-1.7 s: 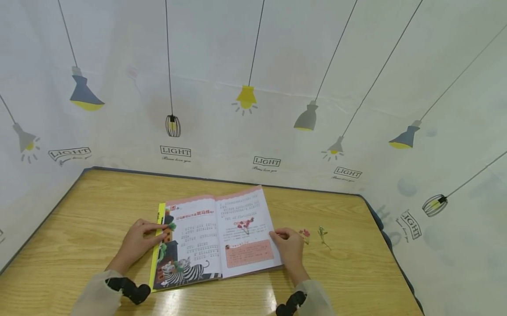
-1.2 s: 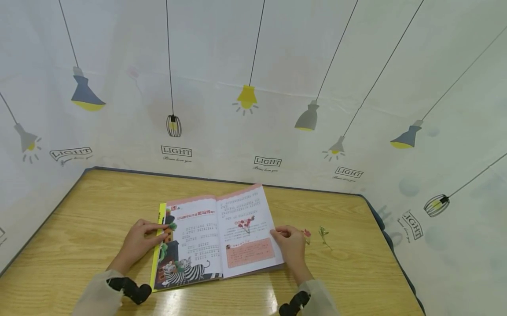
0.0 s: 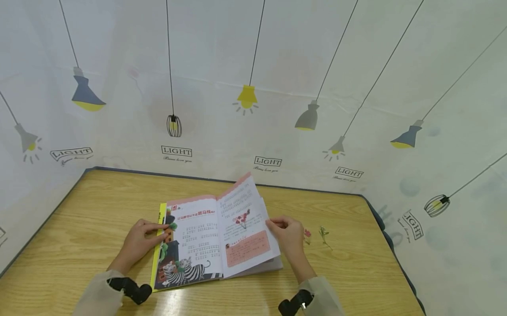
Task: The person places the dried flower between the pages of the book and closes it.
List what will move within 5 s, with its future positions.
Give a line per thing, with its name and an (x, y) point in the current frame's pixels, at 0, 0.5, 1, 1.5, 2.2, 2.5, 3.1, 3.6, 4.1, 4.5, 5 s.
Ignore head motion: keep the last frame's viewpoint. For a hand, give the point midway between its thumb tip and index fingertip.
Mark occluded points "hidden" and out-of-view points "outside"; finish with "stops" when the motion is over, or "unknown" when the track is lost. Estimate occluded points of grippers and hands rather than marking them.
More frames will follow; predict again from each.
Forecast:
red dried flower sprig: (242, 219) (239, 217) (224, 230) (222, 230) (220, 230) hidden hidden hidden hidden hidden hidden
right hand: (268, 218) (262, 214) (253, 211) (247, 210) (234, 210) (227, 210) (211, 214) (202, 218) (190, 223) (182, 227) (178, 231)

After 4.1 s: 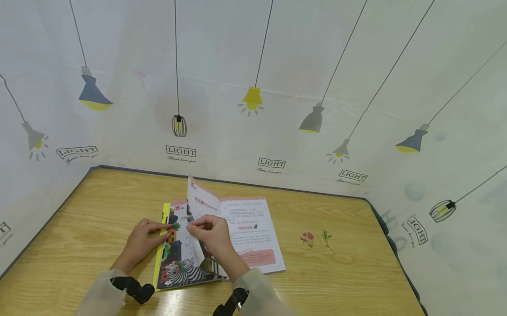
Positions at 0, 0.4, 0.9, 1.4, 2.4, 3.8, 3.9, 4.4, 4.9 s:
right hand: (194, 223) (186, 227) (181, 231) (179, 235) (173, 242) (184, 235) (189, 233) (221, 226) (254, 226)

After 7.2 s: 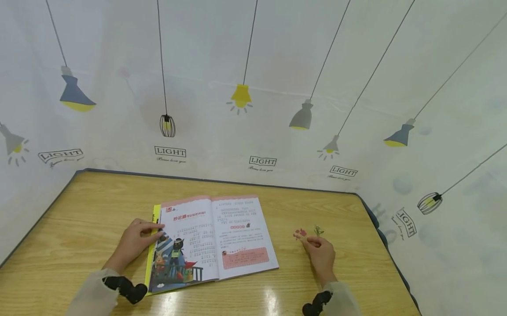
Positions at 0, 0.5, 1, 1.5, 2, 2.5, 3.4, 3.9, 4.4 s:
pink dried flower: (300, 234) (300, 234) (299, 234) (298, 234) (298, 233) (290, 230) (270, 227) (258, 226) (247, 224)
right hand: (302, 236) (303, 237) (303, 239) (303, 238) (303, 237) (296, 235) (277, 233) (266, 230) (255, 228)

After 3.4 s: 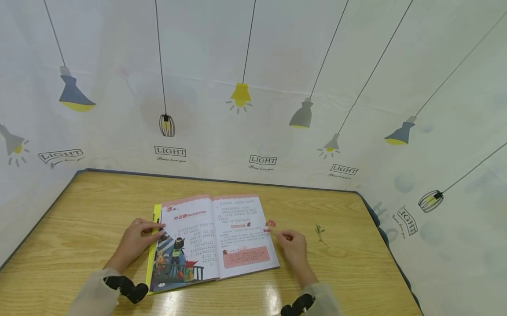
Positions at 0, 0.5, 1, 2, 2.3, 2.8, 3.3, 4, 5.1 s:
pink dried flower: (270, 226) (259, 225) (247, 223) (243, 227) stops
right hand: (278, 232) (266, 229) (255, 227) (250, 232) (250, 231) (262, 228) (268, 230) stops

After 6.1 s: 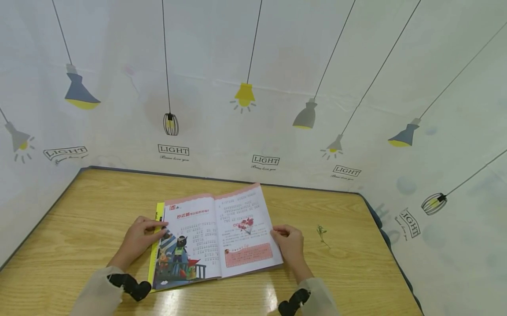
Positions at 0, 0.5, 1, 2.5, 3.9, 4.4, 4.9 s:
pink dried flower: (246, 226) (246, 224) (244, 221) (237, 217) (226, 215) (222, 215) hidden
right hand: (272, 226) (272, 223) (270, 220) (258, 211) (236, 209) (228, 209) (216, 209)

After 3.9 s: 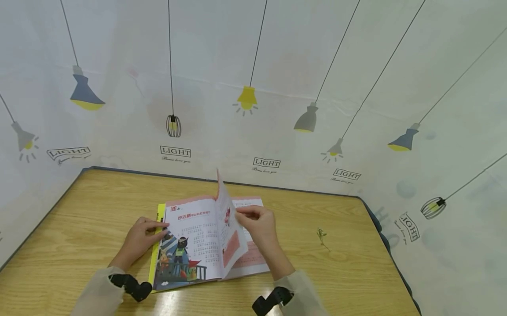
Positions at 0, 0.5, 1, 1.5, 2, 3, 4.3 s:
right hand: (237, 210) (229, 210) (218, 210) (206, 213) (197, 217) (182, 224) (169, 234)

